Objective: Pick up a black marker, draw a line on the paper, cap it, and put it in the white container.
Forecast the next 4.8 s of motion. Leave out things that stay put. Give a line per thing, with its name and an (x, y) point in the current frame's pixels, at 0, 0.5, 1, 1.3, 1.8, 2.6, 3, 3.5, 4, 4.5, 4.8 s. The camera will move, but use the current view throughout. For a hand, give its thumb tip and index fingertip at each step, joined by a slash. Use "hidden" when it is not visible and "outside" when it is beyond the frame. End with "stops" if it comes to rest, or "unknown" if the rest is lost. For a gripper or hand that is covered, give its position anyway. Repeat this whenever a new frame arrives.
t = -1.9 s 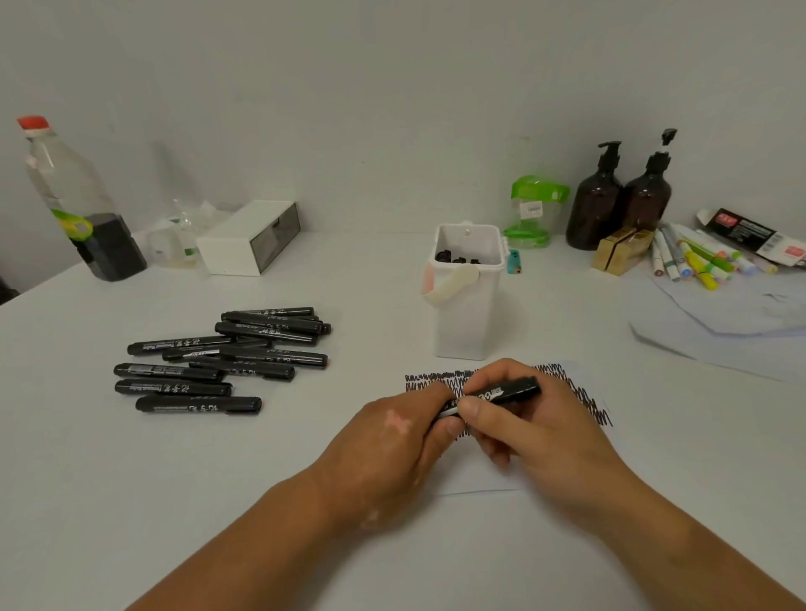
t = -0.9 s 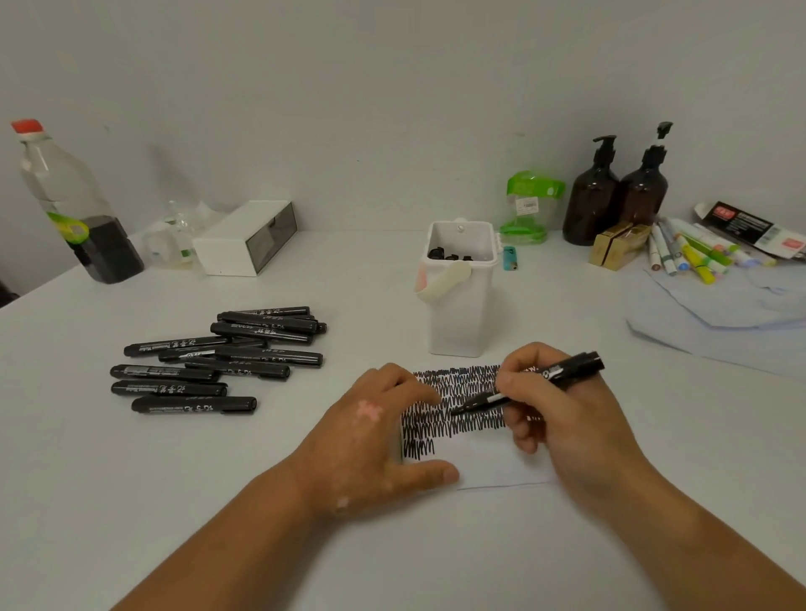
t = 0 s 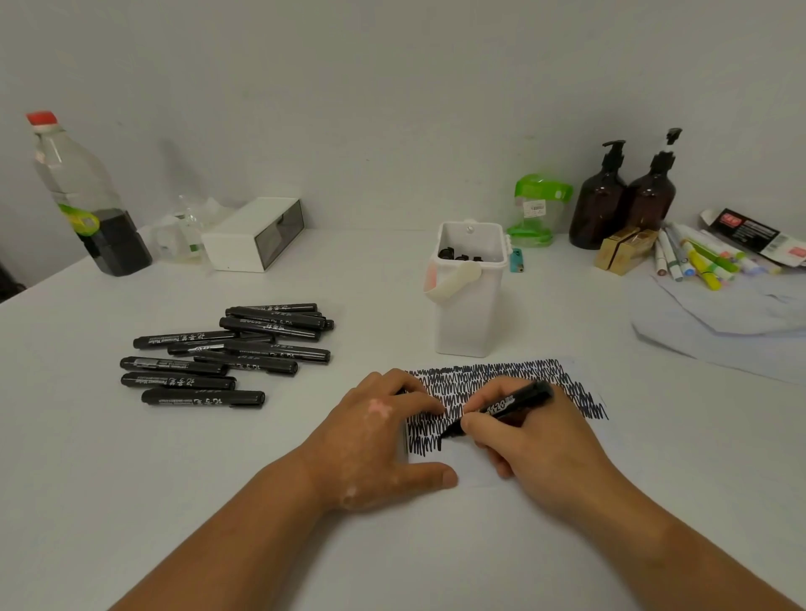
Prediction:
black marker: (499, 409) (503, 410) (509, 407) (543, 380) (532, 370) (469, 390) (467, 387) (467, 388) (448, 369) (450, 397) (488, 372)
left hand: (460, 476)/(450, 401) (459, 478)/(449, 402) (460, 477)/(450, 405) (433, 428)/(440, 376) (415, 397)/(418, 370) (421, 388)/(427, 387) (417, 378)/(411, 391) (415, 379)/(406, 393) (433, 374)/(440, 357) (453, 410)/(466, 394) (436, 395)/(442, 390)
right hand: (466, 419)/(467, 419) (472, 422)/(471, 419) (474, 418)/(476, 415) (506, 387)/(512, 389) (529, 368)/(511, 366) (486, 392)/(479, 388) (481, 389)/(475, 389) (466, 390)/(473, 394) (455, 421)/(460, 379) (475, 395)/(462, 370) (532, 357)/(527, 345)

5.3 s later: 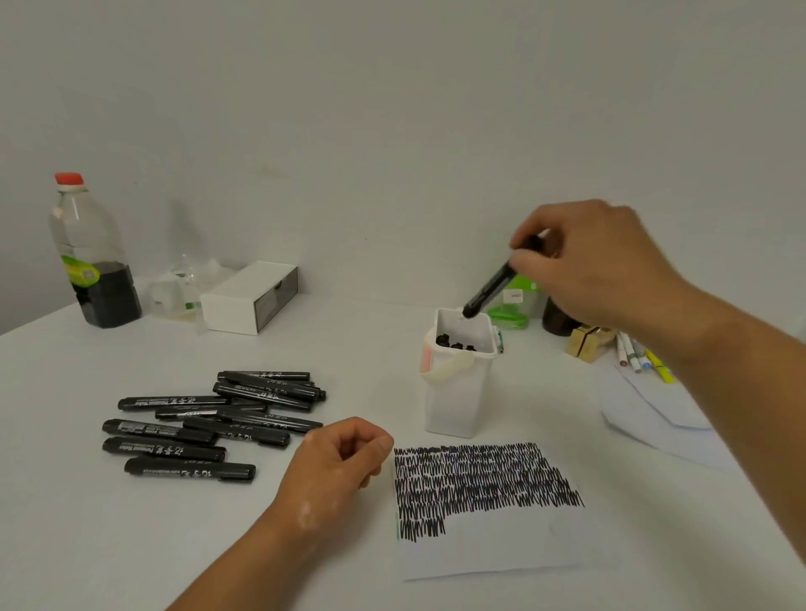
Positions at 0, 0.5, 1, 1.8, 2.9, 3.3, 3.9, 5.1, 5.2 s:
black marker: (502, 276) (458, 339) hidden hidden hidden hidden hidden hidden hidden
black marker: (189, 469) (189, 469) (189, 469) (189, 469) (226, 485) (350, 458) (448, 457) (487, 491) (488, 492)
left hand: (389, 442)/(391, 450) (387, 435)/(390, 441) (386, 435)/(388, 441) (370, 456)/(375, 463) (243, 489)/(250, 474) (362, 460)/(371, 457) (436, 464)/(436, 438) (485, 503)/(483, 504) (487, 510)/(482, 507)
right hand: (513, 249)/(512, 251) (447, 308)/(474, 326) (443, 306)/(453, 335) (478, 508)/(477, 508) (476, 509)/(479, 513) (475, 510)/(477, 508) (471, 497)/(476, 483) (467, 503)/(472, 491) (476, 504)/(476, 491)

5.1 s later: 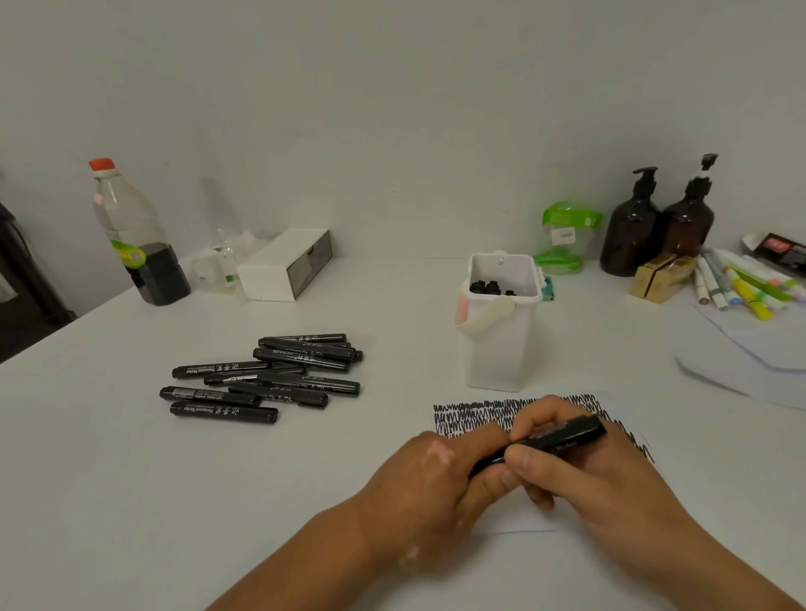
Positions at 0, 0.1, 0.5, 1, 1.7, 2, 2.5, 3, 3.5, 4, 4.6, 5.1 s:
black marker: (531, 447) (535, 448) (581, 429) (553, 451) (557, 447) (558, 448) (575, 440) (588, 409) (575, 410) (523, 433) (523, 427) (507, 412)
left hand: (529, 460)/(528, 461) (532, 467)/(526, 464) (507, 525)/(493, 430) (503, 527)/(490, 440) (500, 524)/(489, 439) (499, 524)/(488, 439) (501, 516)/(487, 421) (450, 424)/(437, 385) (472, 436)/(484, 409) (478, 435)/(479, 426) (478, 417)/(462, 431) (474, 424)/(472, 404)
right hand: (507, 461)/(513, 447) (517, 461)/(518, 447) (552, 437)/(525, 428) (507, 465)/(504, 447) (512, 465)/(510, 454) (515, 468)/(512, 456) (524, 453)/(525, 447) (552, 412)/(545, 399) (575, 407)/(564, 415) (531, 442)/(519, 424) (529, 433)/(525, 431) (539, 437)/(511, 410)

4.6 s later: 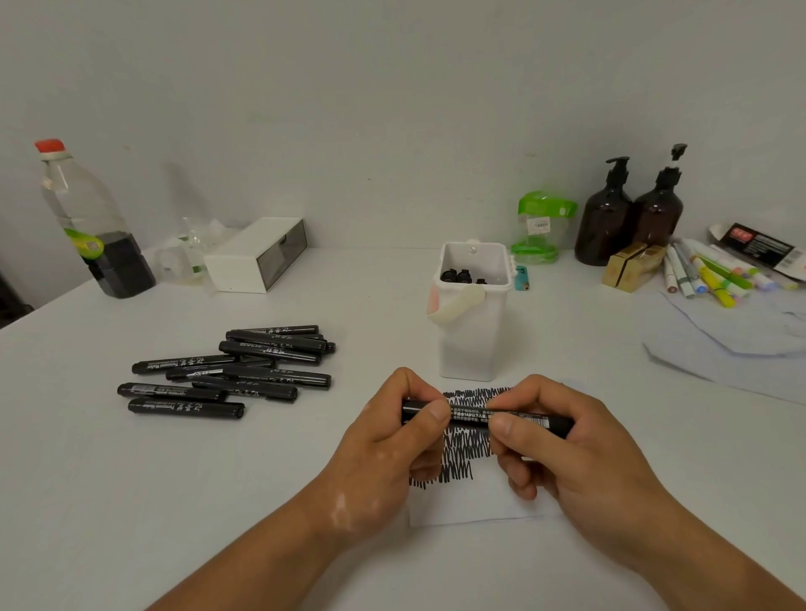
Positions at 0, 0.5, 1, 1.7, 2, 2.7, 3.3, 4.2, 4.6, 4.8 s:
black marker: (486, 417) (469, 402) (449, 406) (600, 263) (523, 180) (475, 275) hidden hidden hidden hidden
left hand: (444, 407)/(429, 422) (440, 415)/(440, 394) (445, 408)/(463, 405) (413, 385)/(422, 390) (411, 391)/(421, 395) (412, 387)/(420, 390) (408, 388)/(417, 390) (398, 396)/(408, 397) (257, 386)/(273, 374) (183, 411)/(209, 396)
right hand: (496, 422)/(491, 420) (505, 427)/(478, 399) (480, 425)/(486, 406) (686, 240)/(656, 234) (545, 143)/(543, 136) (466, 252)/(489, 269) (470, 230)/(488, 257) (510, 437)/(504, 433) (507, 438)/(507, 441) (502, 437)/(504, 444)

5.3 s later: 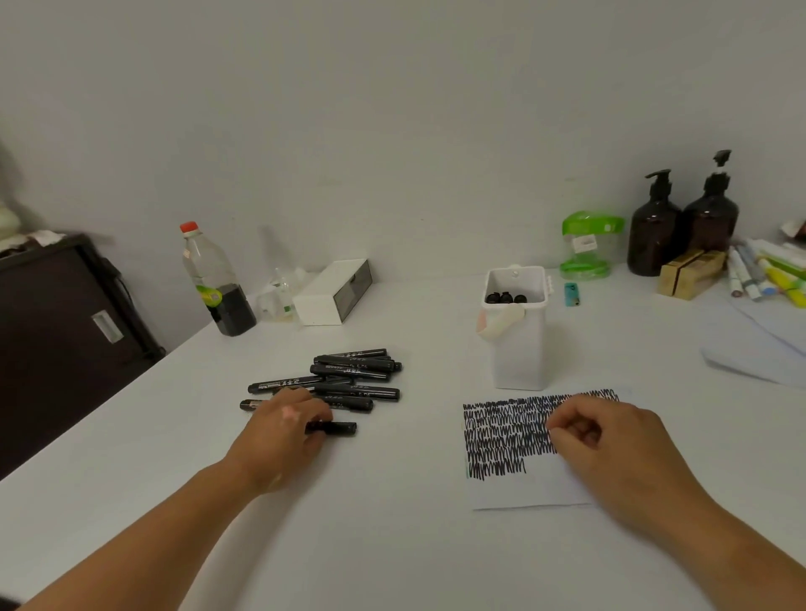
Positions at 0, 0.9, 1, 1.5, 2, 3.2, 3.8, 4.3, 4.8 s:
black marker: (310, 427) (520, 399) (519, 402) (492, 407) (479, 400) (476, 386) (561, 382) (550, 415) (548, 418)
black marker cap: hidden (531, 399) (536, 412) (528, 420) (545, 404) hidden (543, 410) stops
left hand: (320, 429)/(332, 419) (506, 410)/(525, 413) (506, 418)/(528, 418) (528, 432)/(525, 442) (522, 427)/(507, 418) (502, 415)/(498, 393) (511, 452)/(498, 403) (530, 495)/(521, 435) (530, 496)/(520, 435)
right hand: (554, 439)/(551, 446) (540, 416)/(544, 397) (536, 417)/(536, 398) (525, 421)/(520, 418) (543, 400)/(545, 396) (529, 434)/(523, 407) (578, 412)/(577, 415) (539, 449)/(539, 439) (539, 449)/(538, 438)

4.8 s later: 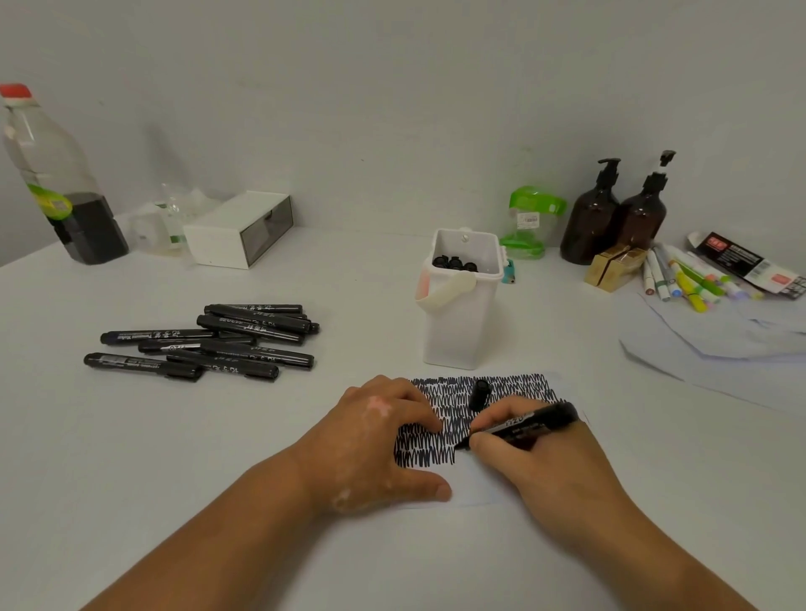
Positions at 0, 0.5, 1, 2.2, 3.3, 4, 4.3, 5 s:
black marker: (519, 426) (523, 427) (578, 394) (565, 386) (480, 413) (472, 408) (476, 385) (454, 415)
black marker cap: (479, 396) (479, 396) (479, 396) (427, 388) (416, 400) (404, 390) (420, 368) (498, 393)
left hand: (457, 492)/(450, 420) (455, 493)/(449, 421) (455, 488)/(446, 424) (424, 393)/(439, 390) (440, 381)/(423, 407) (426, 359)/(407, 396) (455, 403)/(445, 378) (459, 427)/(469, 407)
right hand: (472, 439)/(472, 427) (479, 444)/(478, 438) (525, 406)/(528, 404) (542, 385)/(520, 378) (481, 425)/(491, 409) (464, 418)/(486, 414) (496, 406)/(489, 400) (484, 399)/(481, 389)

